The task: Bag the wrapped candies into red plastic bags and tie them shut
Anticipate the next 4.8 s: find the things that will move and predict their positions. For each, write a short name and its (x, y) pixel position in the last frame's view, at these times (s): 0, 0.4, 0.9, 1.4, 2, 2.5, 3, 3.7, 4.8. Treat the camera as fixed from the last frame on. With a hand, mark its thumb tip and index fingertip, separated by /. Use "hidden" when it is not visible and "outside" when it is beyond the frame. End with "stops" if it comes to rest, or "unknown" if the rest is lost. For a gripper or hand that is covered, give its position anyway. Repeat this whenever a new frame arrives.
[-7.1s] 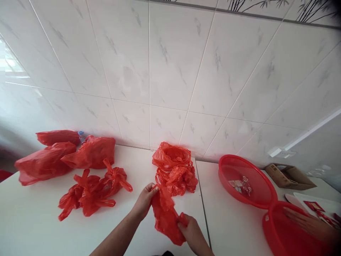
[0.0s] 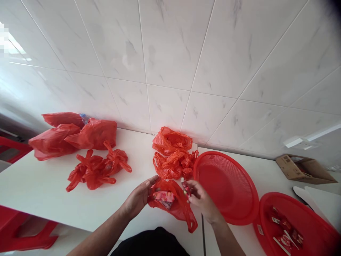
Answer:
red plastic bag: (171, 201) (162, 202) (161, 200) (155, 195) (155, 203) (158, 200) (159, 199) (159, 197) (108, 182)
few wrapped candies: (187, 188) (167, 196) (167, 197) hidden hidden hidden hidden hidden hidden
left hand: (150, 181)/(159, 176) (147, 184)/(157, 178) (146, 185)/(152, 172) (140, 173)/(152, 170) (159, 189)/(164, 184) (160, 183)/(157, 186) (159, 187)/(157, 189) (148, 191)/(148, 193) (105, 186)/(112, 181)
right hand: (189, 198)/(186, 184) (177, 202)/(173, 188) (195, 209)/(194, 213) (187, 177)/(185, 181) (162, 185)/(165, 189) (169, 184)/(163, 193) (169, 189)/(166, 178) (179, 185)/(179, 182) (172, 183)/(170, 181)

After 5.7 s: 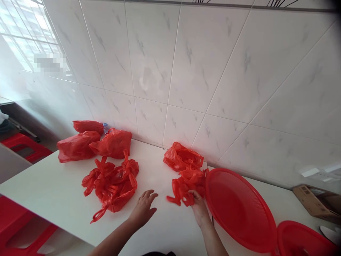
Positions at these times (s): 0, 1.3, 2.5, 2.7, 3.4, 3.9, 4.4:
red plastic bag: (184, 189) (173, 209) (176, 233) (171, 226) (173, 218) (167, 209) (168, 212)
round red plastic basket: (240, 210) (240, 210) (240, 210) (240, 210) (240, 210) (244, 200) (260, 192)
left hand: (151, 209)/(158, 197) (165, 228)/(167, 224) (170, 211)/(171, 213) (160, 202)/(157, 204) (154, 192)/(154, 197) (159, 191)/(159, 196) (159, 194)/(159, 200)
right hand: (187, 196)/(186, 196) (183, 207)/(182, 205) (177, 227)/(176, 222) (192, 229)/(193, 228) (214, 225)/(209, 222) (233, 219)/(233, 219) outside/(274, 255)

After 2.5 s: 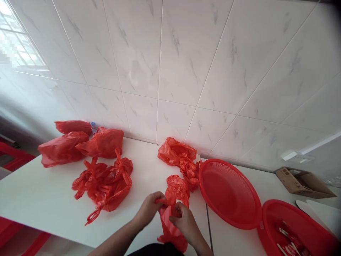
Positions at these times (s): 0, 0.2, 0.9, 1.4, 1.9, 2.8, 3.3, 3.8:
red plastic bag: (172, 224) (167, 218) (169, 211) (162, 203) (163, 205) (165, 204) stops
round red plastic basket: (230, 193) (230, 193) (230, 193) (231, 186) (276, 185) stops
large red plastic basket: (299, 232) (299, 232) (299, 232) (299, 232) (299, 232) outside outside (257, 249)
left hand: (166, 204)/(167, 206) (154, 197)/(152, 199) (148, 188)/(148, 193) (153, 187)/(154, 191) (154, 189)/(154, 195) (157, 188)/(160, 192) (159, 191)/(161, 194) (159, 192)/(160, 197)
right hand: (173, 218)/(171, 214) (187, 218)/(188, 217) (207, 212)/(203, 209) (225, 204)/(225, 204) (271, 237)/(260, 230) outside unknown

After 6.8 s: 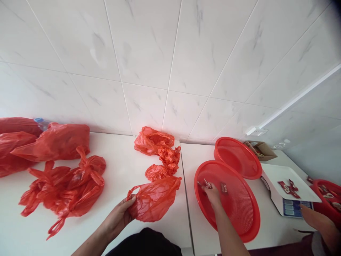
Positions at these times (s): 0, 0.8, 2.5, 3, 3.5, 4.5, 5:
red plastic bag: (155, 199) (153, 194) (156, 195) (155, 195) (154, 195) (149, 191) (147, 190)
handful of wrapped candies: (207, 185) (153, 193) (151, 193) (149, 194) (144, 196) (122, 199) (109, 200)
few wrapped candies: (224, 188) (224, 188) hidden hidden (212, 193) (145, 184) (142, 186)
left hand: (138, 197)/(138, 198) (143, 193)/(149, 189) (139, 195)/(144, 193) (138, 195)/(143, 192) (137, 195)/(141, 193) (129, 191)/(136, 187) (123, 187)/(128, 183)
right hand: (203, 184)/(205, 184) (157, 196)/(158, 188) unknown

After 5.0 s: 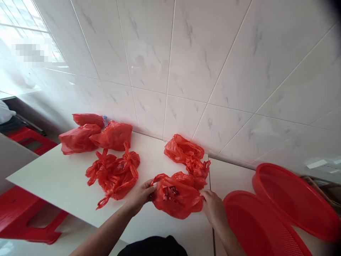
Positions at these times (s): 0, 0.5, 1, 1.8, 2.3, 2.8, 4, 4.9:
red plastic bag: (176, 196) (179, 192) (174, 214) (180, 193) (178, 195) (175, 204) (172, 200) (192, 183)
left hand: (159, 185)/(162, 183) (162, 182)/(161, 184) (174, 207)/(177, 202) (174, 182)/(176, 187) (152, 189)/(155, 191) (171, 210)/(177, 192) (173, 189)/(168, 193) (175, 171)/(188, 175)
right hand: (206, 199)/(198, 198) (196, 187)/(191, 183) (175, 199)/(176, 202) (185, 184)/(180, 181) (198, 194)/(194, 193) (179, 201)/(176, 195) (178, 193)/(175, 194) (205, 174)/(194, 172)

